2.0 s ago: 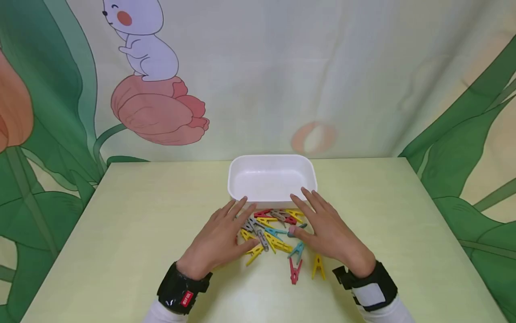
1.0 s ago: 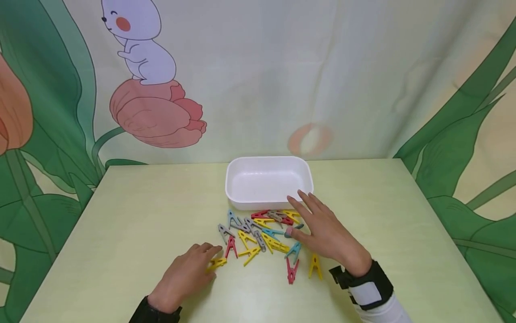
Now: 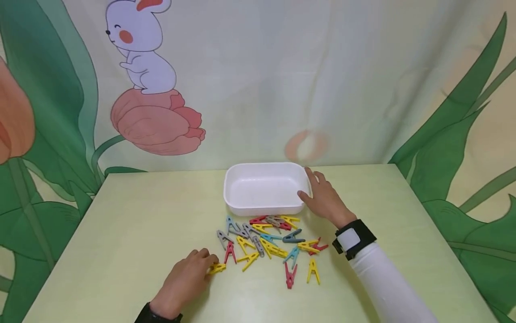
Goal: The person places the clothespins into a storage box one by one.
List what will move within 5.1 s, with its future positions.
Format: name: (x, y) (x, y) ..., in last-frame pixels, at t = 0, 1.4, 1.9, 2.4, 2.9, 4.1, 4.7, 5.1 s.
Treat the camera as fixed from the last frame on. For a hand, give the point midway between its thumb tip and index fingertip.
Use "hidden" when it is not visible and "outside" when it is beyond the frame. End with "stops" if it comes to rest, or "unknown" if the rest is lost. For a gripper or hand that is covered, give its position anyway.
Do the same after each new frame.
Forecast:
yellow clothespin: (217, 268) (228, 223) (240, 198) (253, 181) (259, 179) (266, 193) stops
left hand: (213, 258) (222, 220) (234, 197) (246, 181) (253, 178) (253, 182) (256, 217) (240, 231)

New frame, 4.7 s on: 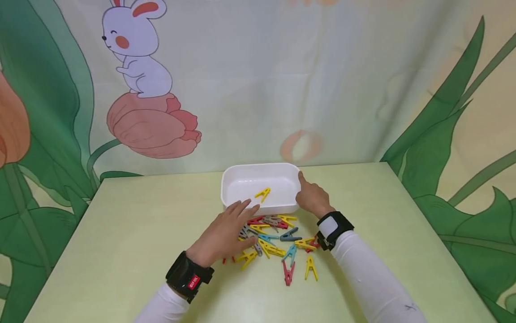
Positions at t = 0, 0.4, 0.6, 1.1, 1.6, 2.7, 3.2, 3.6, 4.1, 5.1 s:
red clothespin: (229, 258) (229, 258) (229, 258) (228, 251) (227, 255) (228, 249) (224, 249) (228, 244) (225, 221) (236, 184)
left hand: (253, 216) (237, 231) (235, 236) (230, 242) (228, 246) (229, 243) (229, 244) (234, 236) (231, 218) (240, 183)

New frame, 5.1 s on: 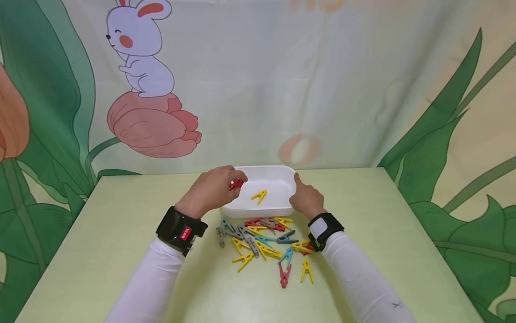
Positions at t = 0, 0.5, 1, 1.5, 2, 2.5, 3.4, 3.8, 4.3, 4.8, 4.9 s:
red clothespin: (236, 185) (243, 175) (246, 170) (245, 172) (248, 196) stops
left hand: (239, 184) (245, 172) (246, 168) (244, 171) (246, 169) (249, 169) (258, 210) (260, 231) (257, 250) (252, 257) (251, 259)

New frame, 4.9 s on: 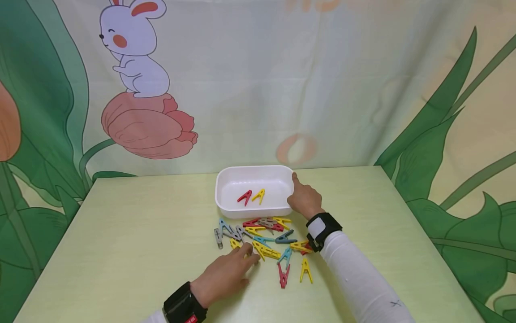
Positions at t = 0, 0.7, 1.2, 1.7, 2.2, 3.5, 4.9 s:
yellow clothespin: hidden hidden hidden hidden (248, 206) (252, 175) hidden
left hand: (250, 259) (248, 262) (245, 254) (244, 232) (245, 207) (251, 174) (257, 169)

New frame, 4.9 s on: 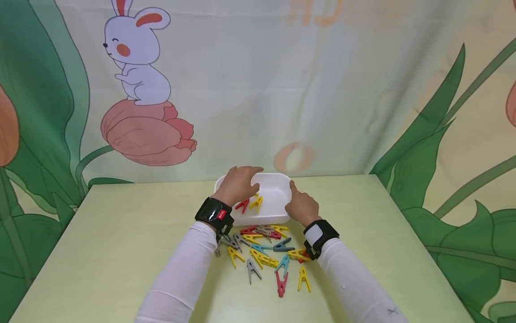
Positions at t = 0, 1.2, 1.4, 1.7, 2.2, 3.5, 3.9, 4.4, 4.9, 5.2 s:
gray clothespin: (217, 250) (217, 250) hidden hidden hidden (212, 253) (214, 248) (220, 230) (231, 208) (237, 196)

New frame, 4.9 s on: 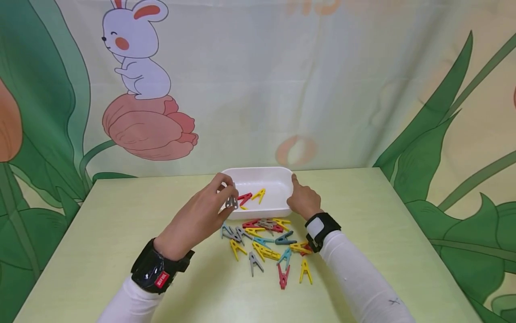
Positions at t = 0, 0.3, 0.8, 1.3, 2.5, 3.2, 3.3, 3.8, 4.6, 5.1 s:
gray clothespin: (231, 202) (237, 191) (244, 173) (249, 172) (245, 186) stops
left hand: (233, 201) (238, 191) (244, 176) (249, 174) (252, 179) (245, 194) (244, 197) (234, 220) (224, 227) (221, 232)

